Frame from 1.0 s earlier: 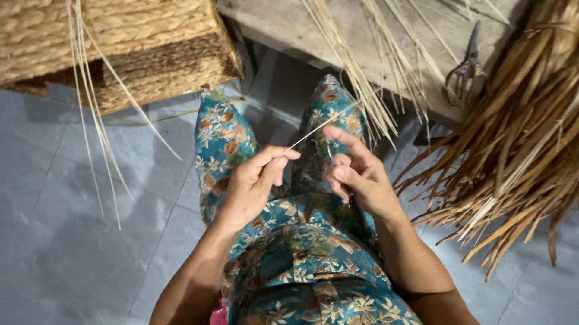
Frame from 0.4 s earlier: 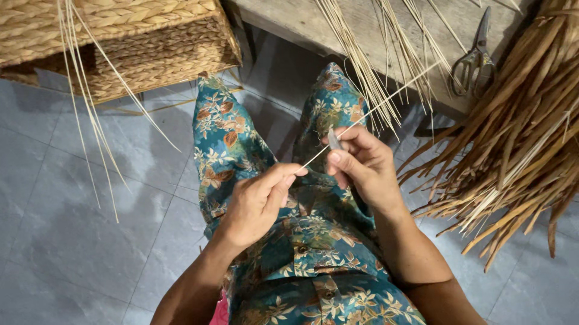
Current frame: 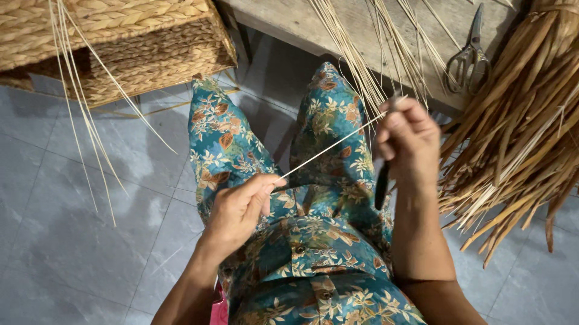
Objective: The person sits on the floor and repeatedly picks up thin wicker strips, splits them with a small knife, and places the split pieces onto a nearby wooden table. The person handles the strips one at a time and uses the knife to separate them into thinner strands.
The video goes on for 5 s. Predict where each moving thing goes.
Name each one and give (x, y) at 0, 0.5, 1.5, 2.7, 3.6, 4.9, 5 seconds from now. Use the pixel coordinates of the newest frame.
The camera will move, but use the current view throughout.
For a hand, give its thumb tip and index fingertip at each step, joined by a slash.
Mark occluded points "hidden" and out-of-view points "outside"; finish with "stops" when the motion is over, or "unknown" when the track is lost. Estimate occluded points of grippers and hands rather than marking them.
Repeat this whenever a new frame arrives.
thin pale wicker strip: (339, 142) (362, 104) (303, 129) (326, 141) (245, 141) (337, 112) (352, 95)
small black-handled knife: (387, 158) (327, 167) (413, 156) (373, 160) (323, 203) (321, 155) (320, 155)
left hand: (270, 188)/(281, 181) (298, 177)/(312, 179) (251, 188)/(262, 183) (259, 195)/(268, 182) (105, 198)/(113, 187) (298, 174)/(302, 161) (293, 177)/(299, 163)
right hand: (393, 115)/(391, 109) (322, 171)/(313, 149) (424, 93)/(421, 86) (365, 121)/(362, 115) (323, 211)/(300, 171) (317, 157)/(308, 141) (315, 160)/(308, 142)

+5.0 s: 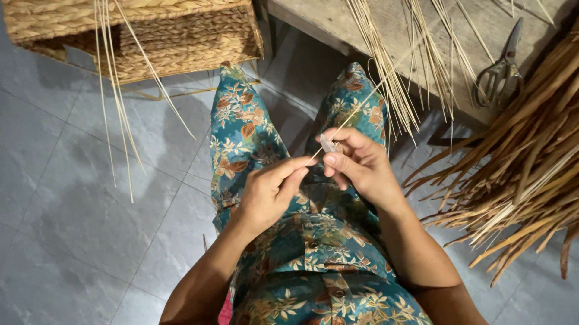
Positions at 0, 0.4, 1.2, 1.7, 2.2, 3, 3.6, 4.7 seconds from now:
thin pale wicker strip: (371, 92) (371, 98) (315, 179) (257, 55) hidden hidden hidden hidden
small black-handled knife: (333, 151) (346, 140) (453, 163) (348, 147) (450, 136) (432, 111) hidden (398, 122)
left hand: (304, 171)/(311, 158) (282, 188)/(291, 175) (211, 214)/(220, 203) (286, 97)/(292, 83) (352, 76)/(344, 62) (366, 62)/(372, 67) (358, 55)/(371, 67) (377, 152)/(376, 150)
right hand: (327, 155)/(322, 137) (340, 140)/(336, 128) (492, 96)/(484, 94) (332, 150)/(327, 134) (390, 91)/(398, 95) (374, 68)/(391, 58) (370, 50)/(383, 52) (414, 87)/(399, 79)

